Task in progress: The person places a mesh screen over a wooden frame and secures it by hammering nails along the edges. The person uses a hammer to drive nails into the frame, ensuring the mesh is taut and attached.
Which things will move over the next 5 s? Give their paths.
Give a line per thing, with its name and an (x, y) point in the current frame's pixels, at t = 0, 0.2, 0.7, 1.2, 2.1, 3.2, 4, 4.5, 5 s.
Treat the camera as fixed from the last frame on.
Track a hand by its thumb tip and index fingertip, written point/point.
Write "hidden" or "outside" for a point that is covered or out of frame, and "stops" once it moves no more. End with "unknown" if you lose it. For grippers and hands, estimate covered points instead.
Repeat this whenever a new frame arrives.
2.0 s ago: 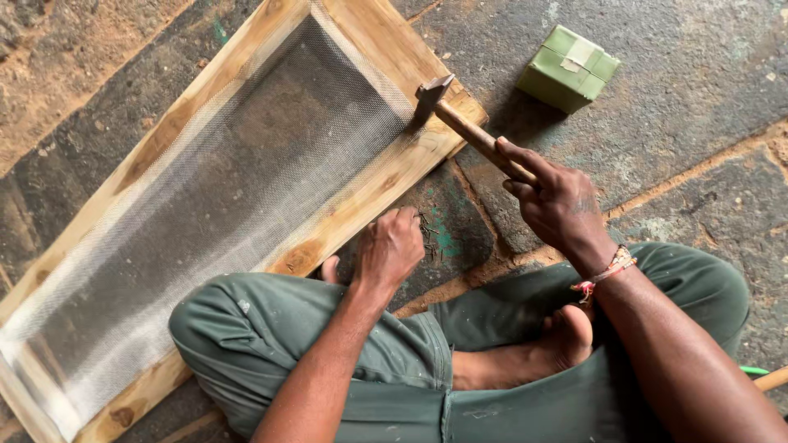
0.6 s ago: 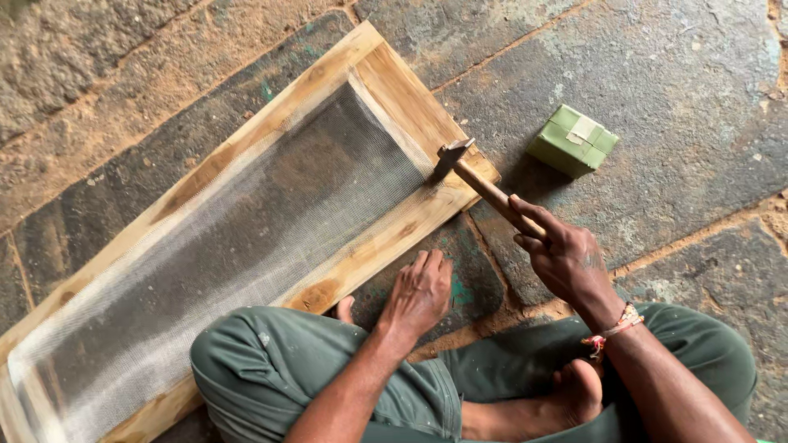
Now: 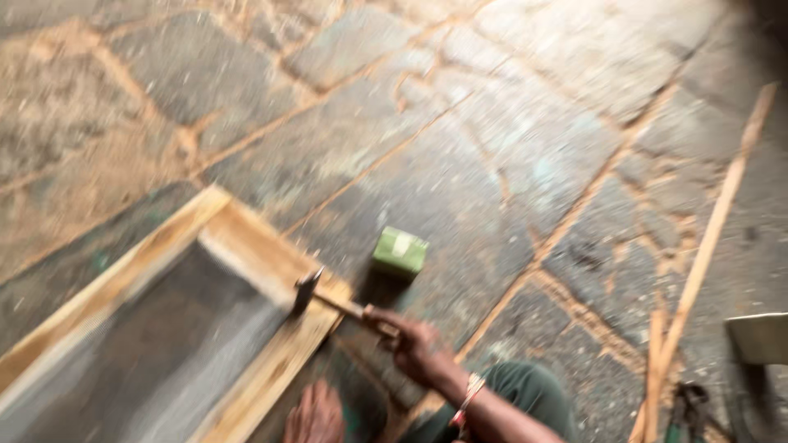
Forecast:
left hand: (333, 404)/(331, 389) (330, 387)/(327, 387) (322, 358)/(319, 360) (260, 279)/(260, 275) (263, 280)/(262, 277) stops
right hand: (388, 337)/(369, 310) (378, 341)/(366, 311) (391, 340)/(374, 307) (388, 346)/(379, 312) (376, 329)/(356, 303) (376, 328)/(356, 305) (379, 327)/(353, 300) (375, 329)/(352, 302) (369, 335)/(349, 310)

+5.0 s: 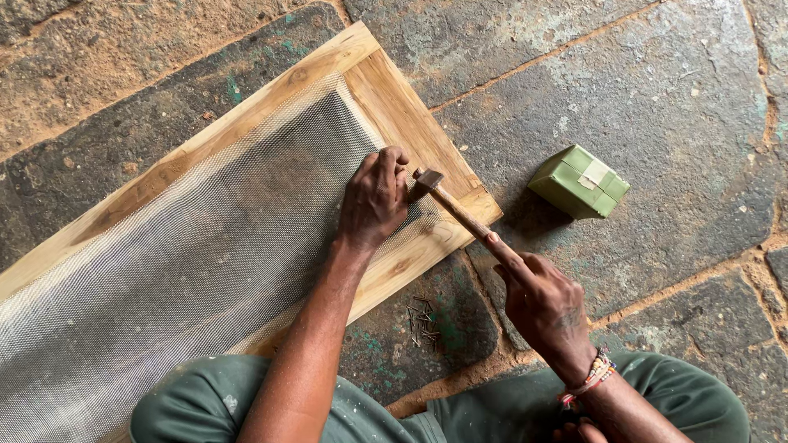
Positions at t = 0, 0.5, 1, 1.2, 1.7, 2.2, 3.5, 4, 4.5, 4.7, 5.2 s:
hammer with wooden handle: (463, 217) (462, 216) (465, 212) (472, 211) (463, 202) (472, 198) (473, 206) (467, 193) (467, 197) (461, 201) (482, 220)
left hand: (401, 169)/(401, 157) (409, 172)/(405, 160) (408, 173)/(406, 163) (409, 172)/(405, 163) (405, 176)/(401, 154) (405, 180)/(398, 147) (431, 201)/(367, 121) (433, 206)/(366, 119) (436, 207)/(361, 111) (430, 209)/(365, 122) (435, 206)/(362, 113)
right hand: (505, 269)/(494, 236) (503, 271)/(492, 239) (507, 268)/(497, 236) (510, 265)/(500, 234) (502, 262)/(494, 228) (509, 258)/(499, 220) (502, 277)/(501, 236) (491, 269)/(491, 227) (495, 269)/(494, 227) (495, 268)/(492, 226) (499, 267)/(499, 236)

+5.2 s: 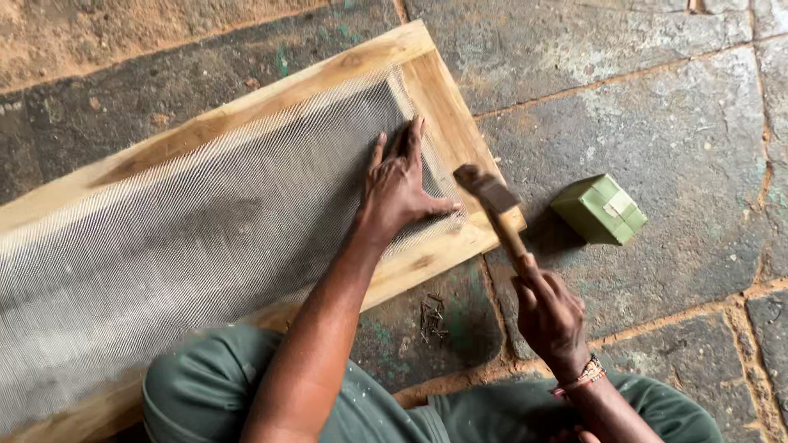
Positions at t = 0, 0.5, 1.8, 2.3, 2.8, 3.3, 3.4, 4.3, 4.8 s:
hammer with wooden handle: (506, 231) (499, 212) (514, 199) (502, 204) (501, 207) (495, 202) (498, 205) stops
left hand: (459, 211)/(410, 110) (460, 211)/(411, 114) (464, 213)/(416, 112) (461, 213)/(413, 110) (460, 212)/(411, 111) (433, 201)/(438, 190) (441, 258)/(441, 257) (430, 313)/(425, 312) (432, 301)/(428, 301)
right hand: (515, 278)/(522, 248) (522, 276)/(525, 248) (540, 256)/(536, 227) (529, 263)/(532, 233) (519, 267)/(519, 234) stops

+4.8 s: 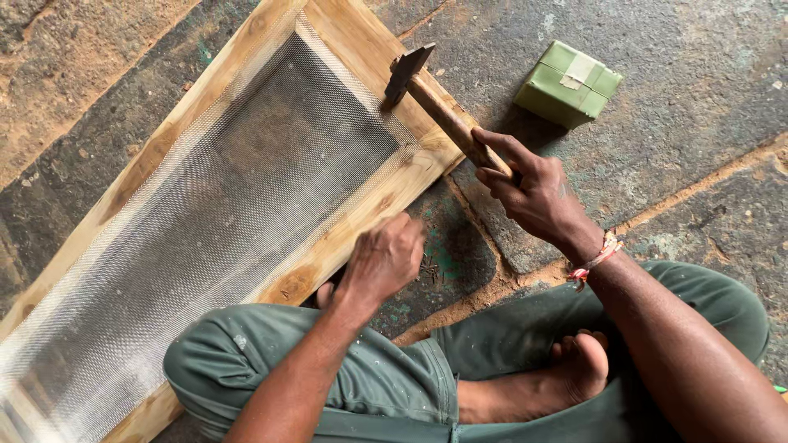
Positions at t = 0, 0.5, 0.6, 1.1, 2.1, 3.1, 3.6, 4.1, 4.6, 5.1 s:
hammer with wooden handle: (445, 117) (445, 114) (443, 114) (446, 112) (451, 117) (447, 112) (387, 88) (411, 91) (418, 98) (404, 77)
left hand: (416, 235)/(413, 236) (425, 242)/(420, 237) (425, 243)/(422, 241) (435, 237)/(435, 231) (344, 72)/(344, 67) (344, 72)/(334, 53) (346, 69)/(326, 47) (358, 74)/(327, 36) (381, 90)/(325, 36) (384, 96)/(327, 35)
right hand: (481, 176)/(479, 133) (481, 174)/(480, 131) (481, 174)/(479, 130) (481, 173)/(481, 127) (483, 173)/(483, 127) (482, 173)/(481, 126) (431, 147)/(418, 105) (446, 151)/(441, 106) (459, 162)/(471, 143) (447, 161)/(446, 113)

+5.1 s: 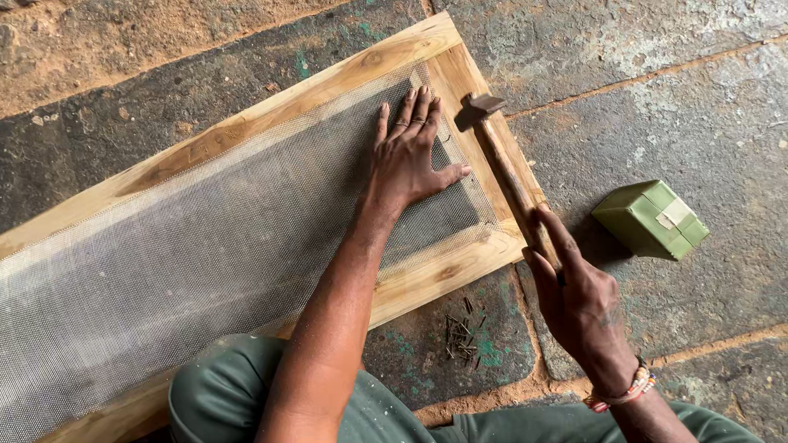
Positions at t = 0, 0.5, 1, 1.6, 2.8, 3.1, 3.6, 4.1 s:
hammer with wooden handle: (510, 169) (505, 164) (510, 170) (539, 169) (549, 151) (526, 192) (530, 211) (529, 216)
left hand: (468, 170)/(432, 97) (467, 173)/(435, 99) (471, 174)/(438, 97) (471, 174)/(438, 93) (472, 178)/(433, 92) (469, 171)/(430, 91) (466, 298)/(461, 301) (442, 324)/(432, 325)
right hand: (527, 259)/(542, 216) (519, 249)/(526, 206) (526, 246)/(528, 205) (564, 231)/(563, 203) (550, 232)/(563, 196) (547, 268)/(556, 229) (549, 281)/(559, 244) (550, 285)/(560, 243)

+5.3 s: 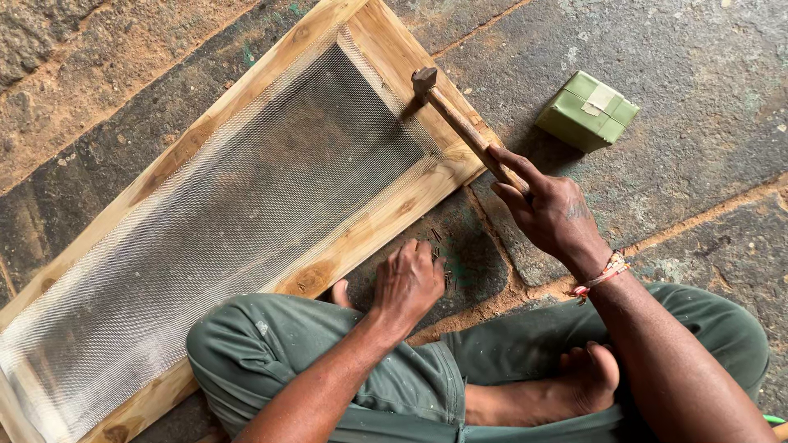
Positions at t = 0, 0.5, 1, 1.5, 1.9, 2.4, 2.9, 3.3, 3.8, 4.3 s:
hammer with wooden handle: (461, 127) (463, 129) (463, 127) (460, 125) (463, 127) (462, 126) (461, 120) (462, 118) (400, 75) (430, 77)
small metal nail: hidden (449, 251) (350, 38) (361, 53) (362, 57) (364, 62) (363, 55) (366, 55) (366, 59) hidden
left hand: (441, 260)/(425, 260) (447, 252)/(438, 249) (348, 41)/(345, 34) (356, 51)/(356, 48) (359, 55)/(358, 52) (359, 59)/(362, 57) (362, 58)/(356, 39) (364, 59)/(358, 39) (366, 54)/(354, 31) (375, 63)/(355, 20)
right hand: (495, 190)/(496, 146) (496, 188)/(498, 147) (496, 191)/(499, 145) (494, 195)/(496, 147) (494, 194)/(498, 145) (498, 196)/(498, 151) (493, 187)/(496, 141) (496, 189)/(496, 145) (442, 136)/(437, 96) (464, 142)/(463, 103)

